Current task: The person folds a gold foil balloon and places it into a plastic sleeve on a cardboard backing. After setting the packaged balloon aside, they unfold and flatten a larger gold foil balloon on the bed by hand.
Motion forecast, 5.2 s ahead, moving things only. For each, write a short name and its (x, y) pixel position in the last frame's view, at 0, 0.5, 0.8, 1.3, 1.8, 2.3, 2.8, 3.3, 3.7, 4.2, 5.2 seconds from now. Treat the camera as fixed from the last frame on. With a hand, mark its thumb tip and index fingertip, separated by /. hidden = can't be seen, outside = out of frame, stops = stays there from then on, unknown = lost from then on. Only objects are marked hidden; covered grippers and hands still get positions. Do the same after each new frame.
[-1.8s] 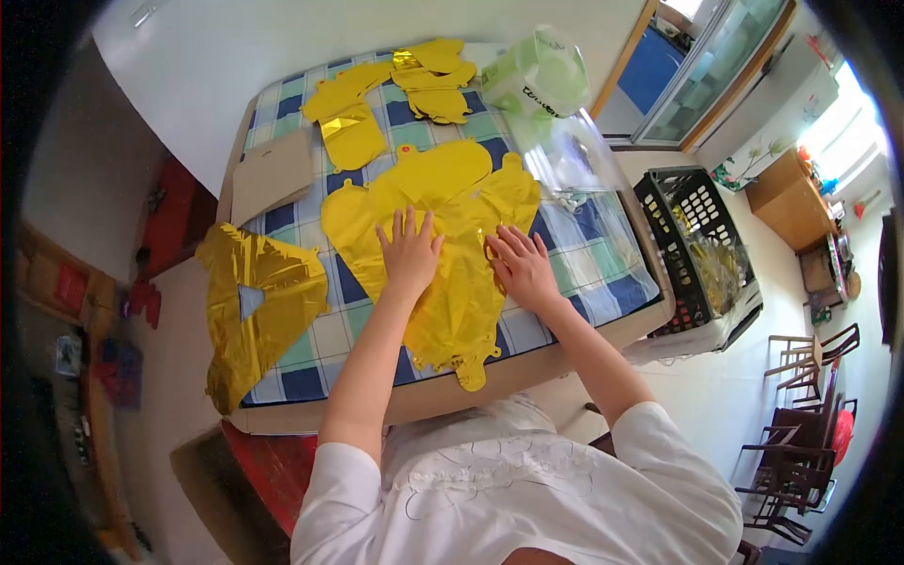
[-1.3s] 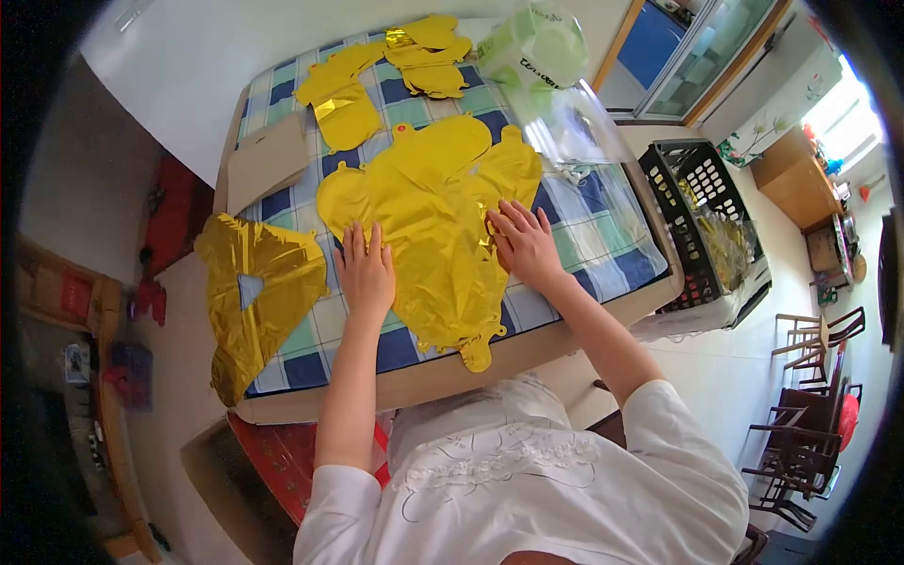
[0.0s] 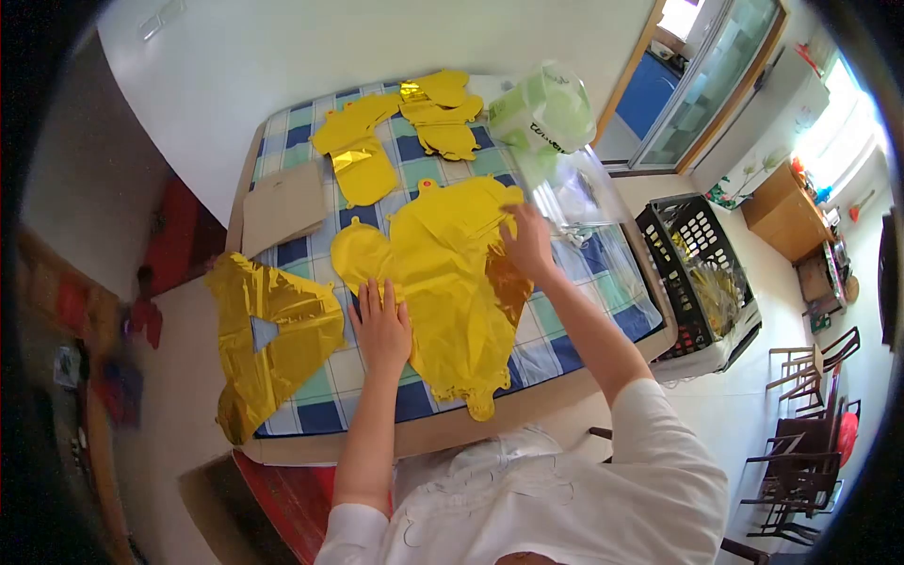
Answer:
left hand: (402, 304)/(387, 281) (451, 302)/(442, 276) (453, 292)/(445, 265) (416, 313)/(397, 284) unknown
right hand: (500, 226)/(504, 209) (504, 292)/(500, 271) (500, 293)/(500, 266) (495, 286)/(492, 262) stops

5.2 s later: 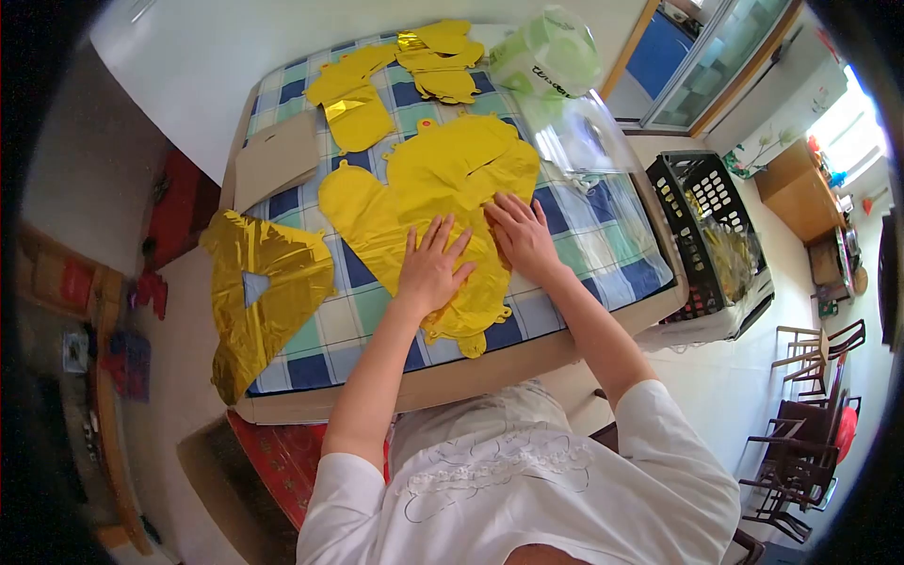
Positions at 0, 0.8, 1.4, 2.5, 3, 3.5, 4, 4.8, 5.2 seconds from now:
left hand: (473, 265)/(467, 230) (470, 264)/(454, 223) (471, 263)/(454, 224) (473, 253)/(453, 213) (450, 228)/(439, 199) (430, 215)/(421, 187) (464, 258)/(460, 231) (396, 236)/(388, 214) (404, 237)/(394, 214)
right hand: (497, 228)/(492, 204) (504, 233)/(497, 220) (477, 212)/(470, 190) (490, 212)/(480, 186) (486, 211)/(477, 186) (471, 214)/(466, 194) (484, 185)/(476, 166) (488, 197)/(472, 179) (484, 201)/(468, 179)

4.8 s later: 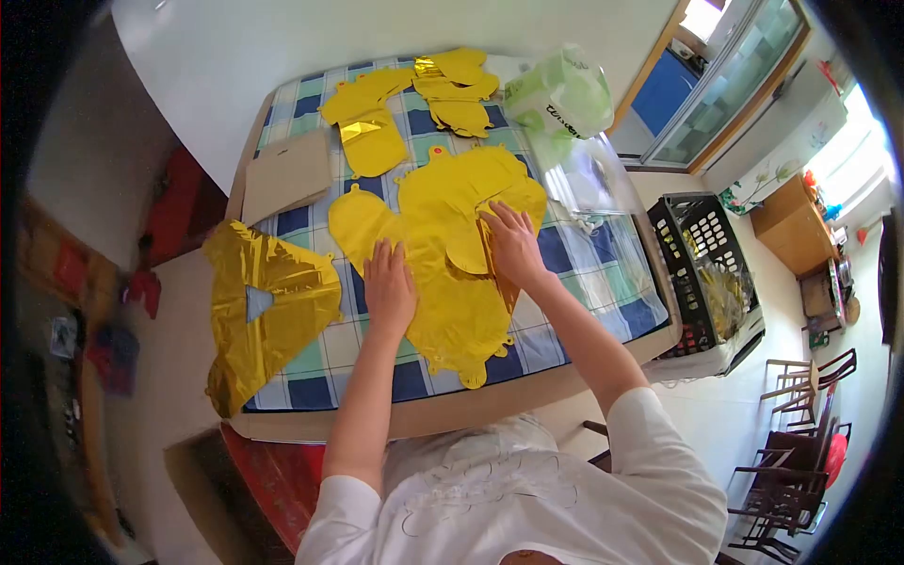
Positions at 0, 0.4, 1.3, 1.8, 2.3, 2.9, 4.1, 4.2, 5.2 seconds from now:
left hand: (405, 266)/(399, 243) (413, 267)/(405, 244) (456, 264)/(454, 242) (449, 256)/(445, 233) (470, 317)/(472, 303) (448, 357)/(459, 340) (467, 382)/(473, 366) (469, 385)/(475, 370) (459, 355)/(464, 336)
right hand: (498, 234)/(484, 215) (493, 236)/(479, 214) (508, 255)/(489, 230) (498, 258)/(481, 244) (500, 259)/(481, 241) (504, 257)/(489, 230) unknown

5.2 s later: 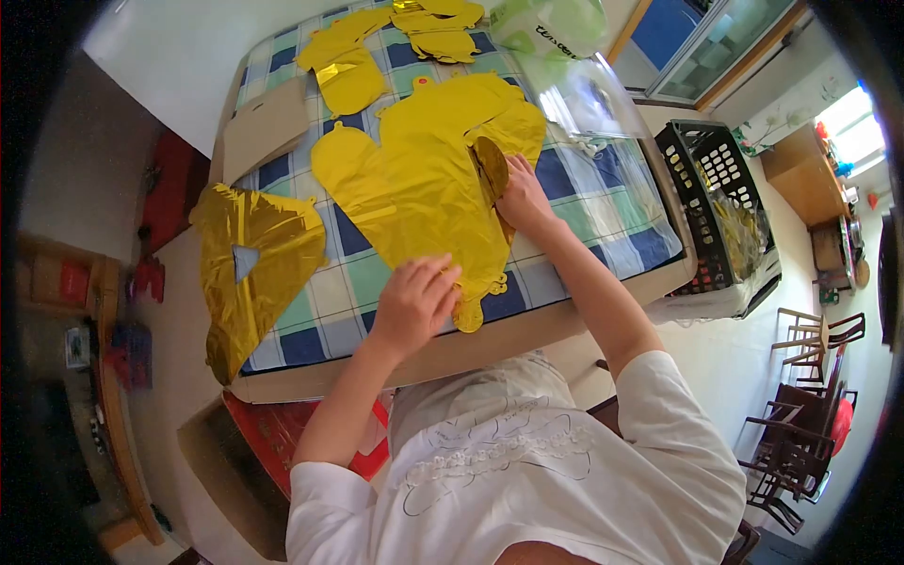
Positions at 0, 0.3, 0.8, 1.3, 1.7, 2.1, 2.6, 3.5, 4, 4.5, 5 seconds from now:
left hand: (453, 291)/(455, 269) (439, 225)/(433, 194) (440, 224)/(436, 190) (448, 225)/(443, 190) (461, 231)/(455, 197) (461, 232)/(455, 196) (461, 232)/(453, 198) (463, 220)/(456, 189) stops
right hand: (499, 192)/(486, 161) (512, 162)/(509, 141) (499, 173)/(495, 153) (500, 173)/(495, 154) (498, 171)/(498, 151) (510, 166)/(520, 139) (492, 206)/(478, 183) (482, 205)/(468, 181) (508, 98)/(518, 86) (481, 59)/(475, 72) (472, 147)/(458, 135)

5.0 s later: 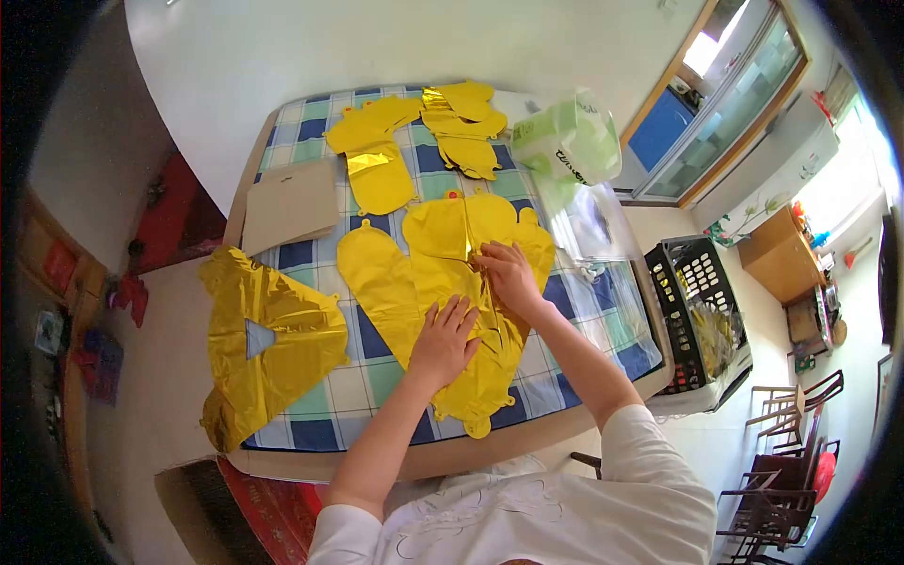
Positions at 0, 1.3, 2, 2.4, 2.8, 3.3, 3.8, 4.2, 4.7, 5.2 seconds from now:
right hand: (489, 268)/(479, 256) (484, 262)/(477, 238) (481, 229)/(479, 213) (471, 237)/(470, 220) (507, 216)/(517, 207) (492, 230)/(487, 218) (472, 235)/(470, 219) (462, 228)/(458, 216) (497, 241)/(498, 228) (540, 278)/(547, 281)

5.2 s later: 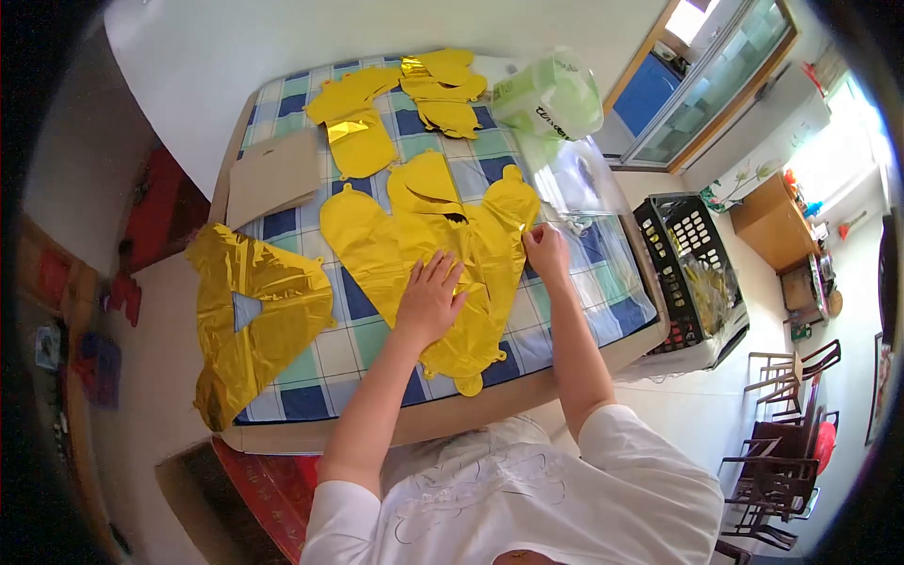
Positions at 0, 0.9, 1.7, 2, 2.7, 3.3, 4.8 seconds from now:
large gold foil balloon: (439, 264) (426, 269) (423, 265) stops
left hand: (463, 292)/(458, 264) (462, 294)/(454, 271) (465, 294)/(457, 271) (453, 275)/(447, 262) (453, 226)/(455, 206) stops
right hand: (525, 232)/(533, 235) (473, 243)/(464, 226) (470, 242)/(462, 220) (468, 240)/(462, 220) (471, 243)/(461, 220) (503, 301)/(478, 290) (492, 323)/(495, 315)

